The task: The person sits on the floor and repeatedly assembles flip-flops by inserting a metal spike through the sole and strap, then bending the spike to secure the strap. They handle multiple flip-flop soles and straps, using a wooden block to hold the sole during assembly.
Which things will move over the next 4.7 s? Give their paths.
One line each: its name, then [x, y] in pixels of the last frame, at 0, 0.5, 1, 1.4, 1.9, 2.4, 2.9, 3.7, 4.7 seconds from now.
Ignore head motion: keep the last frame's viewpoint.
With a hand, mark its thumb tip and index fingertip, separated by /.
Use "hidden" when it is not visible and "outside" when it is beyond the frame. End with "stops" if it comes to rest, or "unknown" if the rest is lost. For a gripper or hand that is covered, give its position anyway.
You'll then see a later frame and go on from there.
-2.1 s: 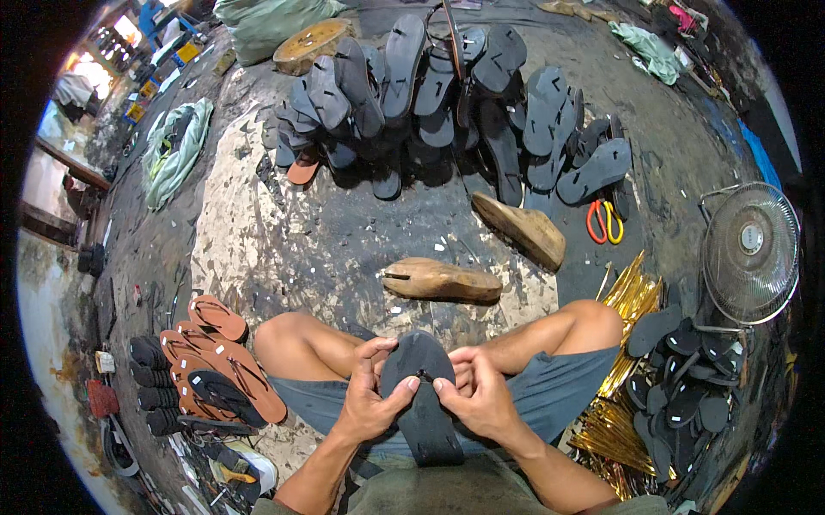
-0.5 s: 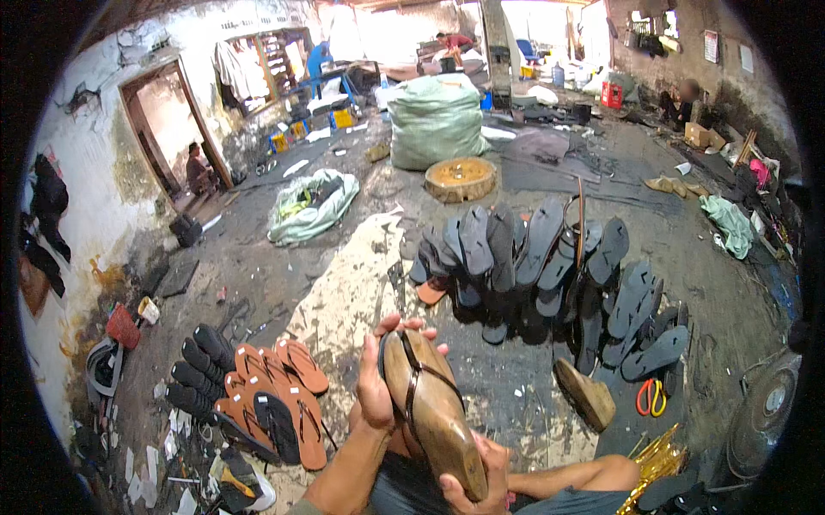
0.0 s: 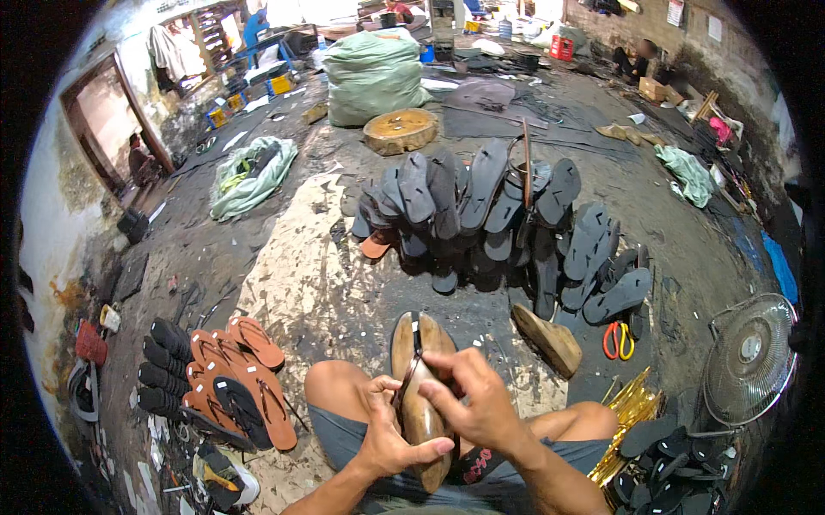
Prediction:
wooden shoe last with slotted toe: [424, 399] [450, 459] [440, 464] [429, 444] [402, 420] [378, 398] [359, 379] [479, 354] [479, 354]
gray flip-flop with dark strap: [415, 380] [437, 439] [415, 449] [435, 427] [447, 353] [437, 346] [281, 329] hidden [209, 410]
orange flip-flop with dark underside: [526, 165] [526, 165] [526, 165] [526, 165] [526, 165] [526, 165] [526, 165] [541, 158] [457, 446]
left hand: [441, 442]/[392, 383] [419, 480]/[429, 440] [386, 480]/[414, 481] [437, 484]/[388, 395] [406, 379]/[423, 340] [440, 412]/[412, 364] [271, 353]/[285, 349] [221, 365]/[217, 348] [452, 442]/[454, 423]
right hand: [429, 398]/[437, 359] [496, 387]/[465, 397] [469, 382]/[435, 396] [447, 375]/[431, 380] [472, 435]/[446, 397] [445, 408]/[462, 374] [404, 417]/[416, 388] [558, 186]/[562, 185] [467, 429]/[462, 413]

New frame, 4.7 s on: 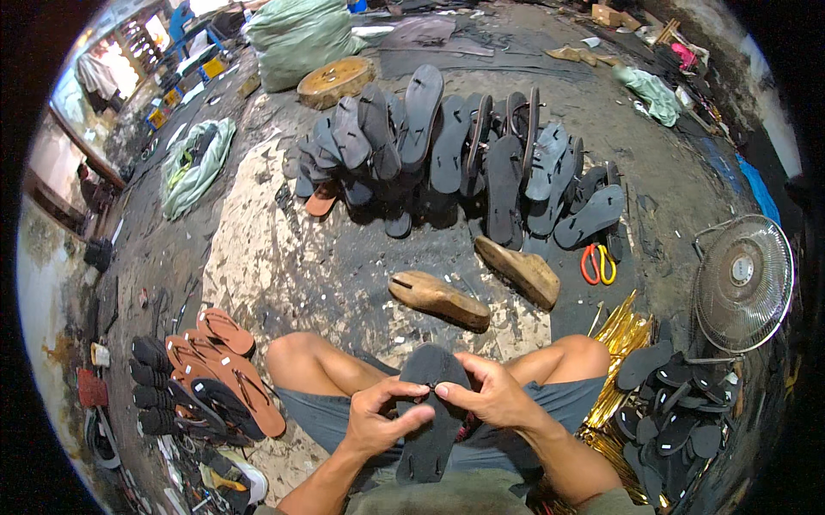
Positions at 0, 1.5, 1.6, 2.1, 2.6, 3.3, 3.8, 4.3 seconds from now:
darker wooden shoe last: [520, 270] [382, 311] [379, 311] [355, 311] [376, 348] [422, 336] [409, 347] [367, 335]
orange flip-flop with dark underside: [429, 409] [334, 281] [327, 293] [324, 294] [374, 345] [402, 336] [386, 347] [390, 312]
left hand: [426, 404]/[424, 382] [342, 338]/[335, 306] [315, 337]/[323, 286] [299, 298]/[290, 246] [366, 439]/[342, 367] [365, 403]/[387, 388] [377, 438]/[392, 434] [351, 434]/[314, 315]
right hand: [438, 388]/[432, 368] [401, 377]/[425, 328] [395, 378]/[420, 329] [375, 396]/[407, 342] [439, 405]/[417, 403] [433, 314]/[407, 324] [430, 327]/[406, 337] [424, 356]/[389, 340]

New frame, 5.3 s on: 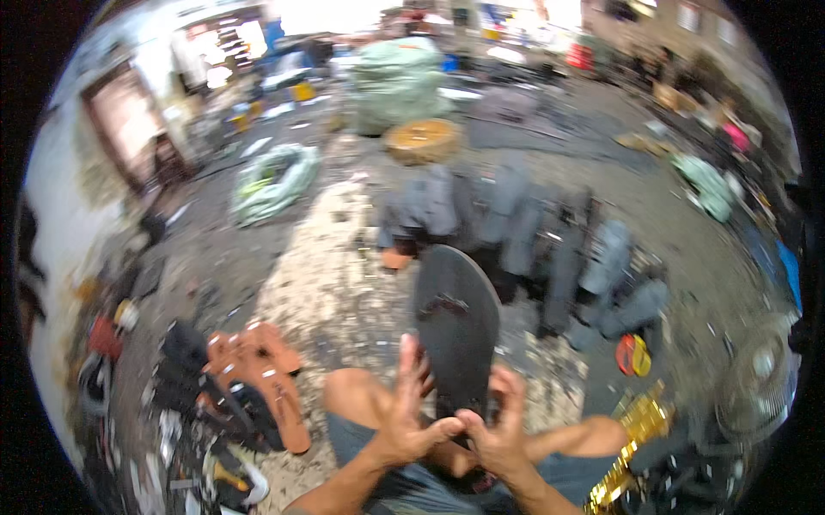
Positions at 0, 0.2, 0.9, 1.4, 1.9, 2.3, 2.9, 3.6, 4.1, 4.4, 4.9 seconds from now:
wooden shoe last with slotted toe: [495, 368] [495, 368] [495, 368] [495, 368] [495, 368] [495, 368] [478, 374] [413, 369] [424, 362] [463, 401] [458, 460]
darker wooden shoe last: [455, 353] [458, 348] [544, 358] stops
orange flip-flop with dark underside: [455, 332] [401, 326] [224, 363] [212, 395] stops
gray flip-flop with dark strap: [562, 281] [562, 281] [562, 281] [447, 366] [451, 435] [457, 405] [385, 341] [390, 325] [419, 344] [451, 378] [440, 445]
left hand: [451, 413]/[409, 349] [389, 355]/[409, 336] [212, 351]/[206, 343] [452, 374]/[442, 333] [450, 451]/[445, 420] [460, 444]/[426, 386] [372, 361]/[379, 345] [323, 283]/[359, 254] [450, 403]/[394, 351] [482, 451]/[436, 381] [411, 459]/[442, 463]
right hand: [460, 414]/[502, 372] [451, 399]/[472, 364] [539, 310]/[584, 294] [441, 447]/[478, 389] [462, 441]/[459, 429] [468, 408]/[470, 390] [487, 414]/[489, 390] [422, 439]/[458, 395] [423, 452]/[454, 377] [464, 402]/[471, 366] [504, 394]/[464, 396]

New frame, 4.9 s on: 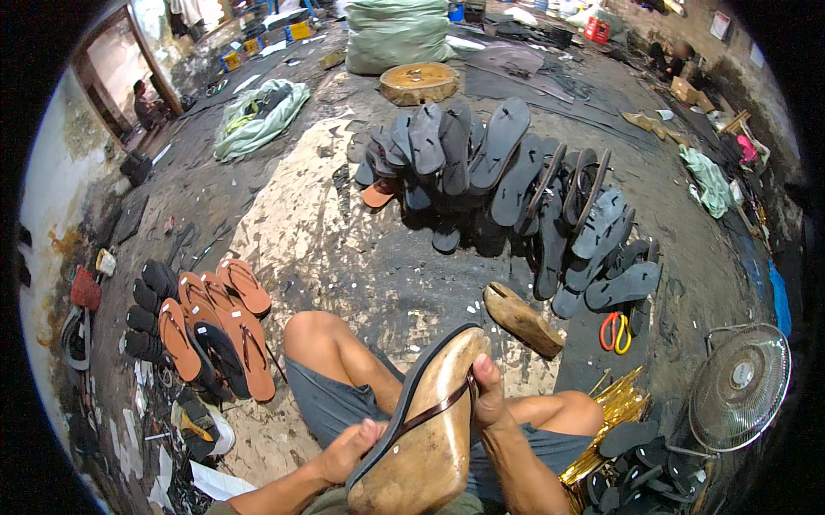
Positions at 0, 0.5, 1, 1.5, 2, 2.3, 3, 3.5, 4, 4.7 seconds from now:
wooden shoe last with slotted toe: [423, 431] [436, 397] [384, 345] [383, 331] [381, 318] [398, 320] [458, 332] stops
gray flip-flop with dark strap: [406, 406] [426, 380] [446, 303] [418, 301] [324, 301] [243, 270] [218, 301] [199, 325] stops
orange flip-flop with dark underside: [594, 188] [594, 188] [594, 188] [594, 188] [594, 188] [594, 188] [587, 197] [426, 356] [428, 413] [454, 347]
left hand: [372, 420]/[407, 427] [378, 424]/[373, 389] [343, 375]/[358, 281] [405, 360]/[405, 322] [294, 319]/[347, 275] [213, 259]/[233, 250] [220, 295]/[221, 272] [392, 317]/[394, 311] [415, 387]/[404, 354] [437, 409]/[439, 344]
right hand: [481, 357]/[436, 353] [464, 345]/[444, 340] [467, 401]/[420, 380] [428, 386]/[447, 334] [388, 381]/[449, 323] [408, 354]/[422, 327] [572, 225]/[564, 228] [409, 438]/[423, 403] [437, 398]/[445, 386] [467, 348]/[468, 333]

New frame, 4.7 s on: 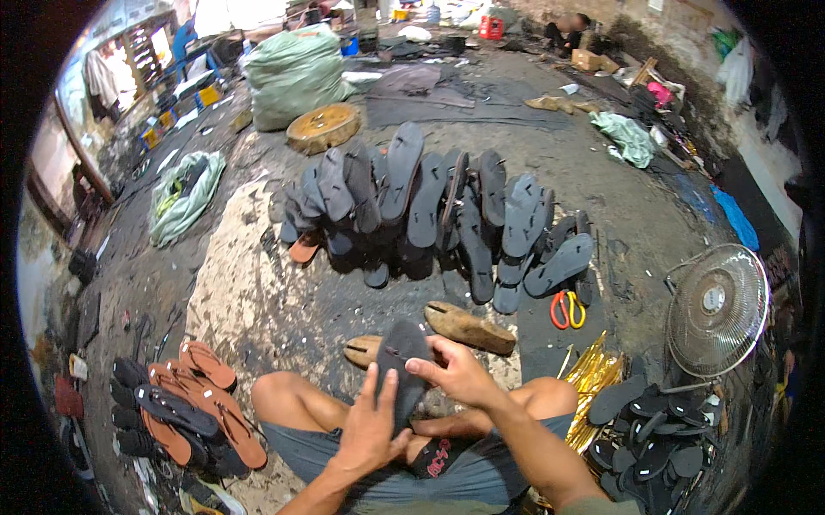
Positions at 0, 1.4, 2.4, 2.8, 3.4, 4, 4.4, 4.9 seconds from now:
darker wooden shoe last: [470, 328] [337, 388] [356, 454] [340, 422] [338, 393] [336, 373] [468, 326] [468, 326]
orange flip-flop with dark underside: [400, 373] [296, 339] [383, 430] [363, 388] [368, 357] [263, 339] [181, 381] [248, 325]
orange flip-flop with dark underside: [520, 215] [520, 215] [520, 215] [520, 215] [520, 215] [520, 215] [520, 215] [537, 215]
left hand: [409, 432]/[388, 374] [299, 357]/[297, 293] [316, 489]/[325, 430] [289, 449]/[330, 353] [400, 438]/[354, 375] [275, 335]/[243, 322] [175, 380]/[156, 377] [207, 363]/[199, 344]
right hand: [416, 370]/[415, 356] [363, 453]/[386, 413] [430, 480]/[416, 499] [418, 461]/[358, 463] [401, 418]/[404, 380] [366, 408]/[372, 376] [481, 301]/[490, 300] [530, 243]/[523, 244]

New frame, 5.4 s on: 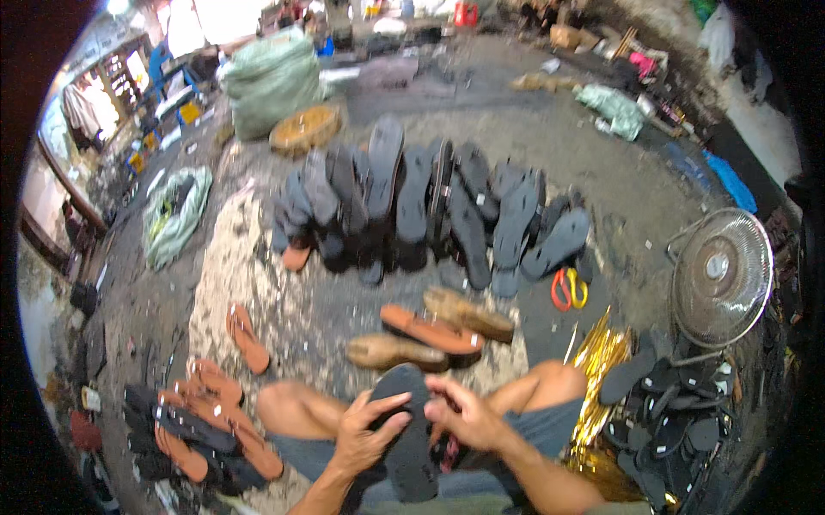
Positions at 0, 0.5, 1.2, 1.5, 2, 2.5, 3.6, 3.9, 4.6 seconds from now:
wooden shoe last with slotted toe: [394, 353] [394, 353] [394, 353] [394, 353] [394, 353] [394, 353] [375, 354] [390, 363] [296, 416]
orange flip-flop with dark underside: [405, 431] [405, 452] [401, 448] [400, 448] [402, 447] [403, 448] [310, 391] [293, 378] [274, 338]
left hand: [406, 421]/[402, 400] [410, 452]/[406, 433] [412, 446]/[414, 430] [406, 445]/[407, 432] [407, 447]/[406, 438] [400, 449]/[396, 441] [327, 414]/[319, 388] [290, 399]/[296, 384] [290, 388]/[281, 367]
right hand: [428, 410]/[424, 388] [415, 441]/[409, 422] [426, 444]/[436, 440] [424, 434]/[425, 439] [416, 444]/[424, 452] [420, 444]/[428, 450] [408, 367]/[414, 338] [409, 367]/[418, 354] [369, 445]/[373, 401]

